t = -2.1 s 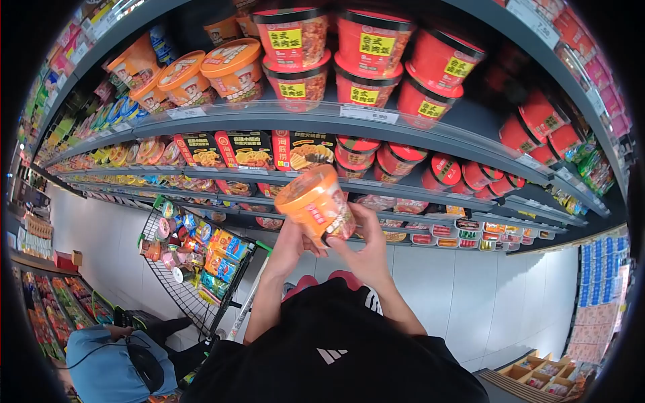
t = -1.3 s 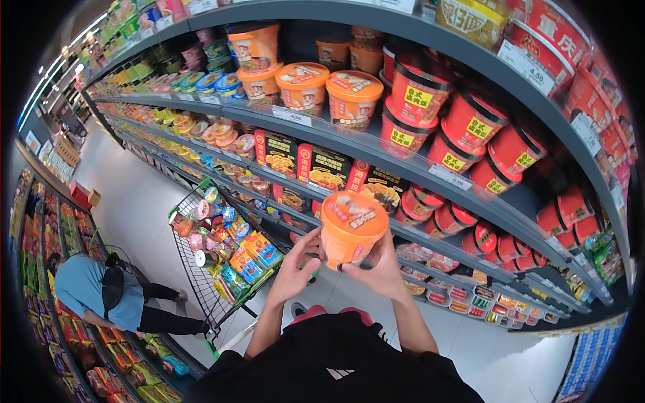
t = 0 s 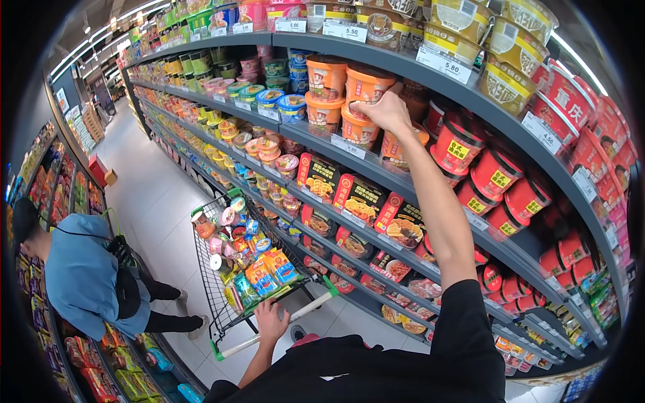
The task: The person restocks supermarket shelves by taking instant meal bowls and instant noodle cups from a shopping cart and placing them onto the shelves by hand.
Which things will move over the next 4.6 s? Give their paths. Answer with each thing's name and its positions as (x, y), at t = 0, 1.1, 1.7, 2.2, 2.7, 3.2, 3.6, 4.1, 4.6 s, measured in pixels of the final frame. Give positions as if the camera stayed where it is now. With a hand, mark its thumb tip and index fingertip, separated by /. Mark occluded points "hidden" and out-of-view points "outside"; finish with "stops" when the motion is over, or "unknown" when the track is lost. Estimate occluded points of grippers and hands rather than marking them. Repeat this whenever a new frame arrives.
orange instant meal bowl: (204, 227) (204, 227) (204, 227) (206, 226) (205, 220) (249, 229) (305, 246) (321, 247) (344, 231)
left hand: (286, 312)/(280, 307) (283, 311)/(279, 306) (244, 278)/(244, 271) (206, 220)/(190, 213) (200, 215)/(186, 216) (227, 239)/(238, 240) (292, 264)/(280, 248) (314, 269)/(303, 253) (350, 258)/(324, 220)
right hand: (353, 107)/(379, 107) (290, 307)/(288, 293) (271, 300)/(273, 293) (271, 298)/(270, 295) (272, 299)/(270, 295) (268, 276)/(276, 256) (317, 250)/(315, 233) (337, 254)/(333, 231) (359, 246)/(366, 220)

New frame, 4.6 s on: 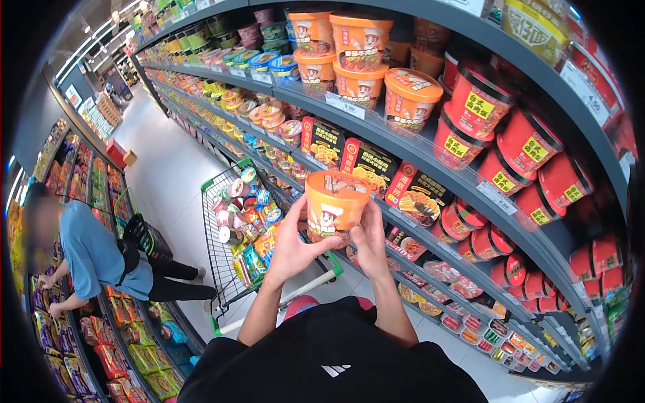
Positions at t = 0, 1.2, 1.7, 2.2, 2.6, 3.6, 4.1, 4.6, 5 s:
orange instant meal bowl: (336, 206) (423, 55) (423, 58) (420, 58) (417, 63) stops
red instant rice bowl with black rim: (229, 235) (229, 235) (229, 235) (229, 235) (229, 235) (229, 235) (229, 234) (231, 235) (246, 228)
wire shopping cart with green trim: (254, 240) (247, 222) (247, 222) (248, 225) (257, 233) (254, 232) (252, 228) (252, 227) (257, 237)
left hand: (339, 240)/(311, 192) (436, 79)/(393, 41) (438, 96)/(386, 34) (432, 101)/(382, 34) (398, 130)/(357, 76) (248, 254)/(243, 249) (237, 238)/(219, 229) (236, 239)/(220, 233) (254, 239)/(231, 231)
right hand: (349, 226)/(364, 193) (313, 287)/(311, 274) (315, 287)/(311, 274) (315, 288)/(311, 276) (309, 292)/(310, 277) (283, 270)/(286, 257) (286, 268)/(288, 259) (286, 266)/(288, 260) (285, 257)/(287, 249)

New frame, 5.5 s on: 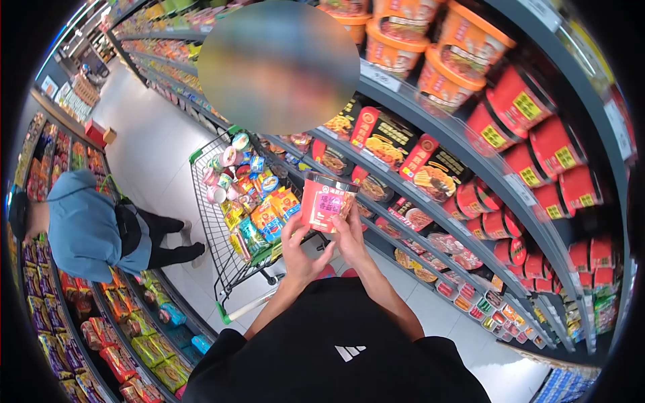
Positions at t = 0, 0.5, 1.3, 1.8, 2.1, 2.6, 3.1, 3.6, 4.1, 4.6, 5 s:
red instant rice bowl with black rim: (328, 203) (397, 223) (508, 273) (531, 261) (527, 259) (526, 256) hidden hidden hidden hidden hidden
wire shopping cart with green trim: (252, 214) (252, 214) (252, 214) (252, 214) (252, 214) (252, 214) (252, 214) (253, 208) (249, 197) (246, 194) (241, 194)
left hand: (330, 241)/(306, 225) (381, 250)/(369, 215) (478, 292)/(491, 261) (446, 281)/(454, 259) (418, 272)/(422, 253) (371, 263)/(370, 246) (315, 274)/(308, 262) (258, 240)/(254, 233) (259, 209)/(250, 198) (259, 208)/(256, 197) (239, 208)/(235, 204)
right hand: (332, 215)/(338, 194) (398, 242)/(408, 214) (492, 282)/(509, 278) (520, 260)/(540, 264) (518, 255)/(537, 258) (518, 254)/(536, 260) (415, 256)/(428, 243) (300, 261)/(299, 243) (300, 260)/(298, 245) stops

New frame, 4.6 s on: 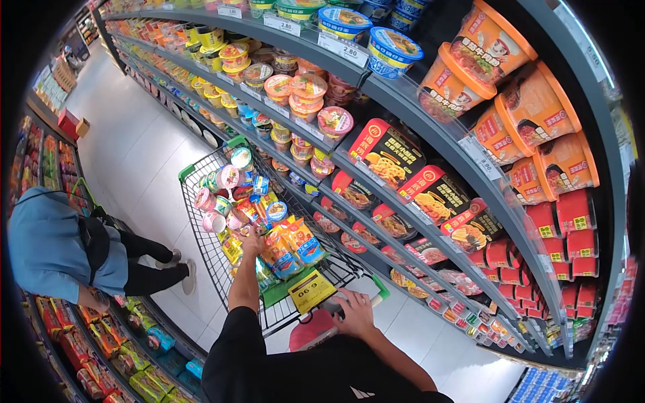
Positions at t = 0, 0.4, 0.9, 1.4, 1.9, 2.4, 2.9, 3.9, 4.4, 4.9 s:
small brown noodle cup: (248, 233) (248, 244) (270, 287) (272, 292) (273, 293) (261, 272) (222, 234) (198, 166) (239, 134) (256, 123)
wire shopping cart with green trim: (264, 237) (261, 239) (268, 249) (274, 251) (273, 247) (252, 230) (216, 199) (189, 171) stops
left hand: (265, 238)/(260, 225) (251, 247)/(245, 242) (268, 290)/(247, 278) (274, 297)/(256, 285) (277, 297)/(256, 293) (263, 277)/(243, 271) (224, 239)/(207, 234) (201, 177)/(181, 157) (238, 142)/(210, 112) (261, 129)/(237, 103)
right hand: (337, 315)/(335, 299) (334, 316)/(333, 300) (340, 309)/(338, 295) (344, 316)/(338, 303) (348, 305)/(343, 294) (329, 281)/(322, 268) (280, 238)/(274, 229) (227, 200)/(232, 180) (251, 133)/(248, 126) (271, 120)/(264, 115)

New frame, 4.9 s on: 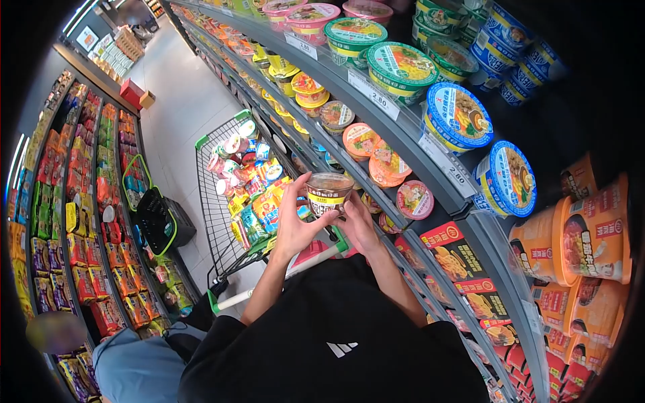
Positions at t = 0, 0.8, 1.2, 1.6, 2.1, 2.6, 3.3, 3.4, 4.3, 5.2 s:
small brown noodle cup: (329, 195) (329, 110) (333, 109) (337, 104) stops
green noodle cup: hidden hidden hidden hidden hidden (222, 146) (221, 140) (221, 147) (280, 181) (282, 166)
green noodle cup: hidden hidden hidden hidden hidden hidden hidden hidden (300, 217) (312, 228)
wire shopping cart with green trim: (254, 196) (254, 193) (253, 192) (246, 192) (238, 188) (232, 176) (230, 168) (231, 167) (239, 195) (239, 195)
left hand: (333, 213)/(308, 174) (337, 121)/(313, 97) (342, 121)/(322, 98) (300, 165)/(283, 148) (235, 189)/(229, 180) (226, 149)/(212, 143) (224, 145)/(212, 135) (224, 151)/(212, 140) (278, 250)/(273, 175) (262, 199)/(241, 121)
right hand: (346, 202)/(339, 184) (326, 241)/(326, 224) (331, 239)/(331, 223) (318, 232)/(318, 219) (280, 238)/(285, 214) (279, 235)/(284, 217) (278, 231)/(283, 217) (278, 231)/(284, 217) (308, 210)/(305, 186) (307, 250)/(347, 176)

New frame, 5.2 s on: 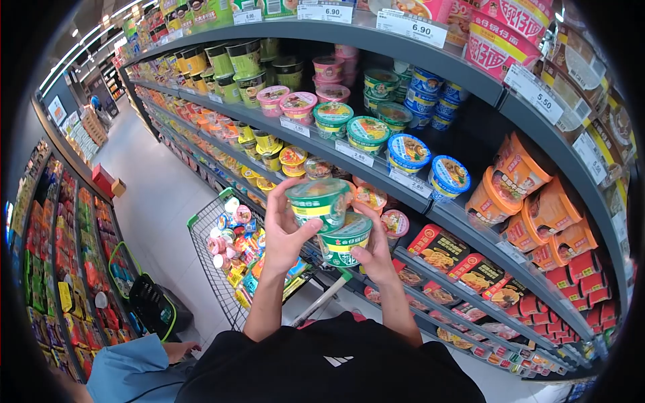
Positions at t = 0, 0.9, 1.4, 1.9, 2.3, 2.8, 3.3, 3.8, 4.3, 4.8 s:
green noodle cup: (319, 204) (329, 96) (332, 100) stops
green noodle cup: (345, 240) (423, 222) (412, 128) (370, 114) stops
wire shopping cart with green trim: (247, 260) (247, 260) (247, 260) (247, 260) (247, 260) (247, 260) (255, 259) (247, 255) (241, 248) (239, 239)
left hand: (320, 219)/(293, 178) (341, 108)/(314, 84) (342, 116)/(318, 89) (340, 115)/(317, 88) (340, 116)/(315, 87) (342, 116)/(314, 84) (268, 190)/(237, 173) (253, 304)/(245, 301) (266, 255)/(258, 249) (274, 245)/(261, 233)
right hand: (349, 249)/(356, 203) (418, 247)/(441, 197) (400, 150)/(436, 110) (360, 128)/(390, 95) (362, 129)/(392, 97) (344, 195)/(347, 185) (314, 291)/(314, 275) (298, 295)/(299, 281) (298, 290)/(301, 276) (299, 288)/(301, 276)

